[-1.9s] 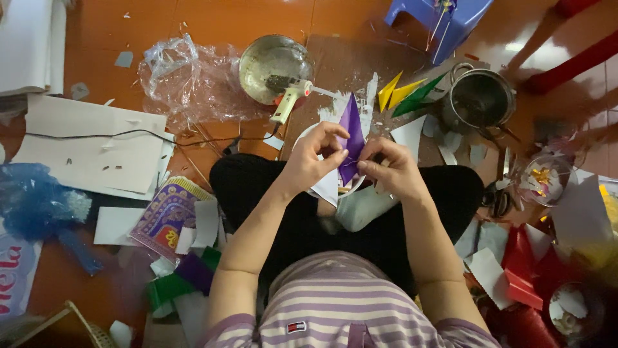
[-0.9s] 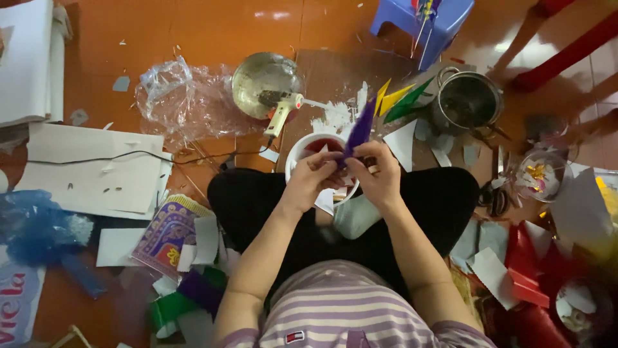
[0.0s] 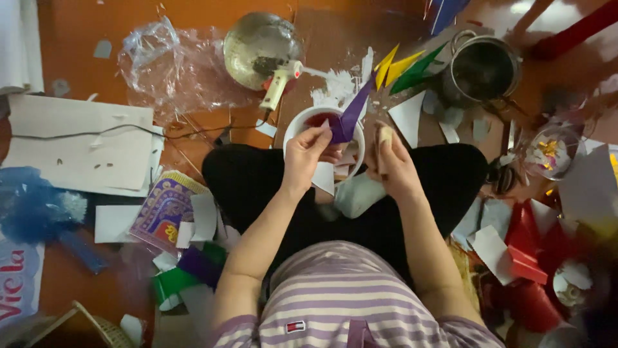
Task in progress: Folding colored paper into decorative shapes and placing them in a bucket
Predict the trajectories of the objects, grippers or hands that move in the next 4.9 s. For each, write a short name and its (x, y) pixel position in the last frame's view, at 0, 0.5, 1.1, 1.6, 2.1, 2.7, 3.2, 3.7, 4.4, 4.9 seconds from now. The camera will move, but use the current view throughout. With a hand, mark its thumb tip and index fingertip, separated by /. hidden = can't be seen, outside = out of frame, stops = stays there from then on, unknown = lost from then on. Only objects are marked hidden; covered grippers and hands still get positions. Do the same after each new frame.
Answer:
purple folded paper cone: (351, 114) (377, 137) (353, 117) (393, 59) (392, 73) stops
purple paper with white back: (408, 116) (408, 116) (408, 116) (408, 116) (408, 116) (401, 118) (375, 155) (360, 165) (327, 147) (311, 149)
small cream stapler: (384, 138) (358, 155) (368, 124) (375, 131) stops
left hand: (331, 131)/(335, 134) (340, 149)/(350, 138) (331, 131)/(340, 114) (392, 75)/(374, 56) (348, 134)/(350, 121) (340, 154)/(344, 146) (375, 183)/(380, 133) (344, 169)/(346, 144) (299, 142)/(296, 132) (284, 146)/(276, 136)
right hand: (382, 139)/(374, 124) (349, 157)/(355, 149) (370, 127)/(369, 111) (387, 123)/(387, 120) (417, 95)/(427, 88) (415, 98)/(418, 96) (379, 153)/(376, 144) (368, 134)/(369, 131) outside (352, 168)/(362, 155)

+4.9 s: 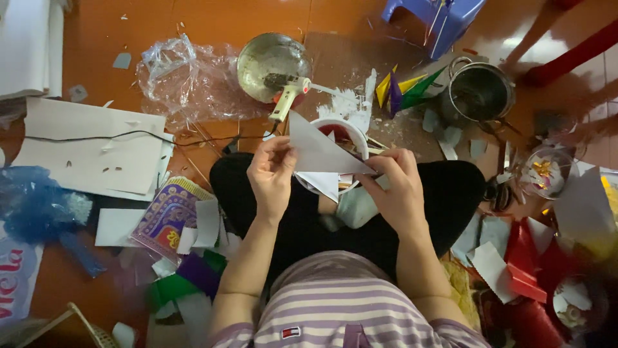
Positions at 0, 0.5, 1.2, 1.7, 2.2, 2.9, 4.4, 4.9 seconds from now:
purple paper with white back: (321, 152) (342, 137) (340, 120) (334, 136) (345, 151) (341, 150) (327, 189) (329, 169)
left hand: (295, 150)/(287, 140) (287, 143)/(269, 126) (301, 146)/(295, 124) (309, 145)/(308, 137) (325, 166)/(326, 143) (331, 164)/(322, 158) (329, 179)/(334, 173) (329, 149)/(330, 150)
right hand: (358, 172)/(368, 159) (376, 160)/(380, 158) (370, 161)/(376, 158) (367, 166)/(374, 170) (379, 166)/(384, 163) (381, 153)/(388, 145) (361, 173)/(353, 176) (335, 171)/(333, 153)

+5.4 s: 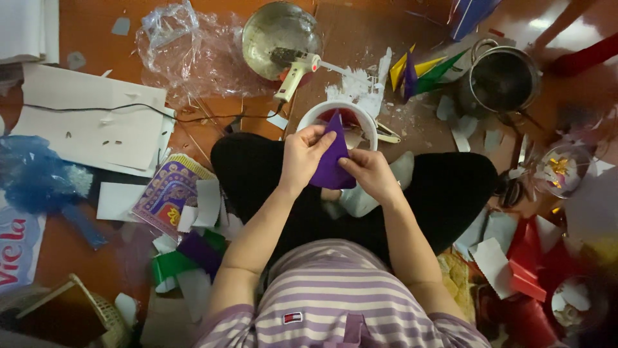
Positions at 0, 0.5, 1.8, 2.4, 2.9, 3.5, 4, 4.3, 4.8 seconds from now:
purple paper with white back: (333, 157) (334, 158) (334, 190) (349, 163) (329, 143) (322, 195) (338, 170) (343, 177) (341, 175)
left hand: (333, 133)/(334, 134) (332, 128)/(334, 131) (346, 156)/(351, 152) (321, 163)/(327, 164) (322, 155)/(322, 149) (325, 192)/(345, 175) (351, 175)/(350, 178) (353, 177)/(351, 188) (347, 168)/(344, 176)
right hand: (339, 162)/(345, 171) (340, 162)/(342, 169) (348, 149)/(350, 147) (381, 129)/(382, 132) (374, 135)/(375, 135) (361, 173)/(351, 176) (344, 157)/(343, 144) (356, 149)/(357, 146) (360, 139)/(363, 142)

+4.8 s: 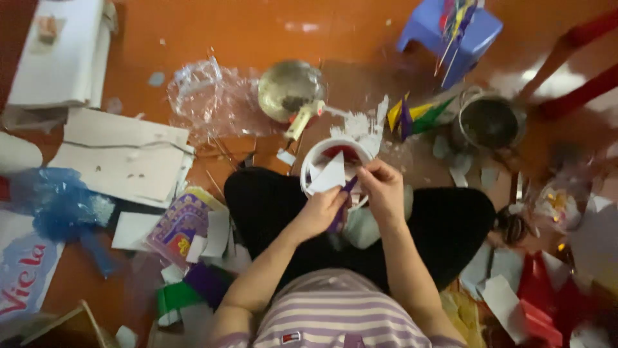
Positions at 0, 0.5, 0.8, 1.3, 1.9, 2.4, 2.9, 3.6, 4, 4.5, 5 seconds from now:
purple paper with white back: (343, 201) (333, 209) (341, 200) (358, 197) (335, 168) (343, 156) (337, 166) (341, 194) (354, 204) (341, 194) (340, 175)
left hand: (348, 195)/(346, 202) (346, 199)/(338, 210) (344, 188)/(341, 193) (340, 208)/(340, 208) (329, 180)/(325, 163) (345, 190)/(329, 157) (326, 176)/(323, 158) (326, 191)/(337, 184) (330, 206)/(346, 197) (340, 215)/(344, 209) (332, 196)/(334, 185)
right hand: (359, 169)/(362, 172) (390, 155)/(392, 162) (345, 178)/(346, 180) (374, 167)/(377, 173) (337, 196)/(343, 162) (333, 191)/(345, 162) (353, 183)/(351, 159) (370, 183)/(367, 189) (365, 205)/(364, 205) (351, 224)/(350, 219) (340, 205)/(342, 206)

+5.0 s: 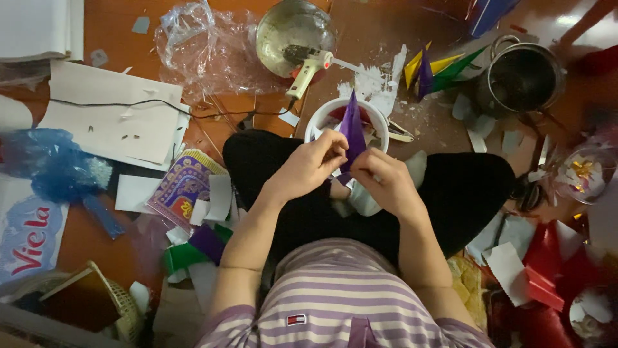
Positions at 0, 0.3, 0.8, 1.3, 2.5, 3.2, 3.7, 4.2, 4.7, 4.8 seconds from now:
purple paper with white back: (351, 135) (363, 130) (369, 117) (361, 115) (389, 137) (375, 118) (357, 128) (401, 104) (440, 73) (441, 69)
small cream stapler: (401, 134) (401, 134) (401, 134) hidden (362, 153) (379, 147) (373, 150) (403, 135) (449, 81) (450, 89)
left hand: (342, 159)/(345, 146) (341, 151)/(353, 136) (346, 145)/(348, 145) (339, 131)/(342, 135) (357, 154)/(363, 134) (341, 147)/(350, 135) (356, 159)/(350, 143) (334, 149)/(336, 137) (306, 142)/(314, 135) (301, 144)/(313, 134)
right hand: (350, 169)/(352, 170) (353, 158)/(354, 158) (358, 151)/(368, 129) (387, 128)/(389, 125) (357, 153)/(365, 152) (356, 156)/(358, 142) (357, 155)/(360, 141) (392, 132)/(398, 119) (451, 85)/(451, 66) (442, 88)/(451, 71)

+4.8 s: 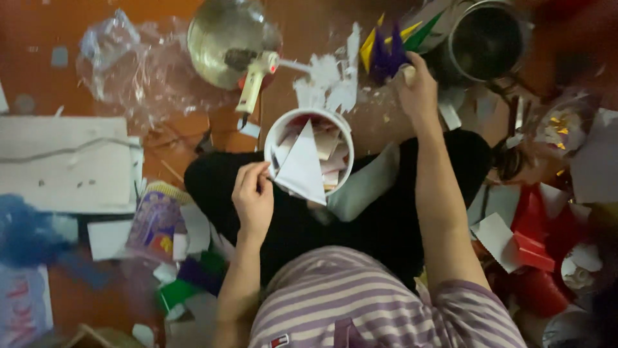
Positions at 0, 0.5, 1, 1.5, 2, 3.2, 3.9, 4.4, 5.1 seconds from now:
small cream stapler: (408, 73) (371, 124) (356, 124) stops
stack of paper triangles: (302, 166) (305, 168) (272, 173) (265, 198) (278, 197) (281, 196) (262, 211) (267, 201) (288, 184)
single white-backed paper triangle: hidden hidden hidden hidden hidden hidden (294, 178) (302, 168) (391, 112)
left hand: (258, 175)/(267, 164) (296, 153)/(286, 138) (254, 163)/(256, 155) (247, 181)/(250, 179) (261, 187)/(274, 179) (275, 186)/(271, 176) (263, 182)/(266, 194) (269, 176)/(262, 197) (277, 168)/(269, 186)
right hand: (400, 74)/(407, 53) (370, 128)/(375, 107) (369, 133)/(367, 120) outside (299, 205)/(304, 202) (303, 200)/(313, 191) (312, 183)/(319, 182) (321, 173)/(323, 167) (398, 114)/(406, 96)

